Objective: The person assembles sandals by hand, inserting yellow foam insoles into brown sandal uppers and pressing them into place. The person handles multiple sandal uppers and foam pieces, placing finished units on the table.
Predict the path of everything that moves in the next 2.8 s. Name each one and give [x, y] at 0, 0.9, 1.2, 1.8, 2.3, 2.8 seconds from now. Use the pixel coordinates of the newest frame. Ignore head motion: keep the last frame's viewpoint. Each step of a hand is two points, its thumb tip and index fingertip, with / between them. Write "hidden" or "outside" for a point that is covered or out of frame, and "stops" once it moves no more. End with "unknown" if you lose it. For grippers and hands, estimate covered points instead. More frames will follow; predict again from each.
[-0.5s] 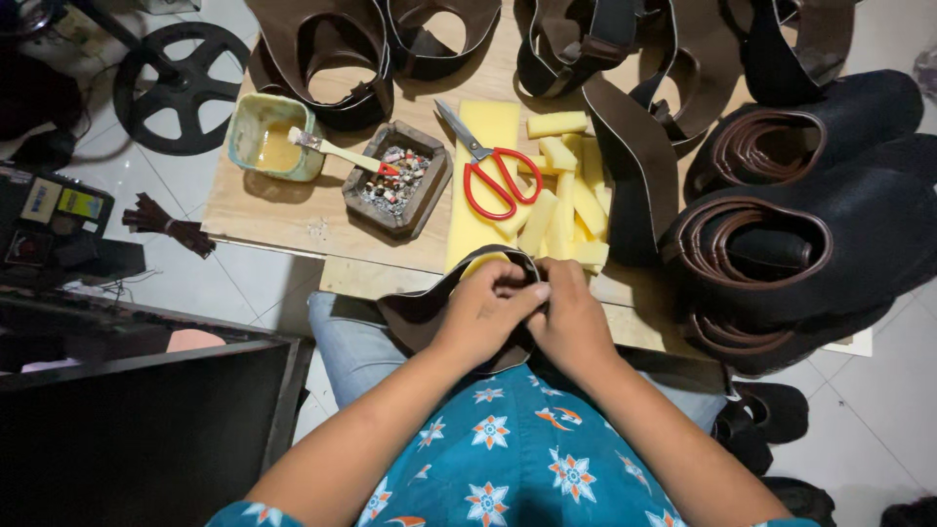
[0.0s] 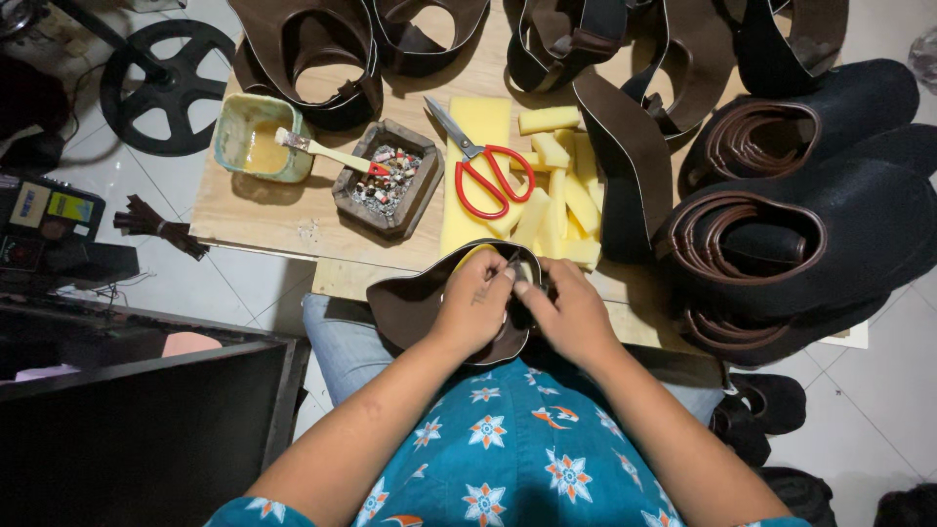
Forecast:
brown and black sandal upper with foam padding: [432, 300] [450, 307] [452, 307] [545, 351] [532, 315] [509, 336]
left hand: [515, 270]/[513, 274] [527, 301]/[534, 264] [531, 333]/[532, 275] [548, 307]/[555, 275] [499, 211]/[509, 208] [516, 266]/[517, 253]
right hand: [525, 290]/[536, 268] [541, 268]/[541, 268] [540, 262]/[542, 275] [543, 278]/[552, 264] [554, 270]/[559, 229] [540, 277]/[549, 268]

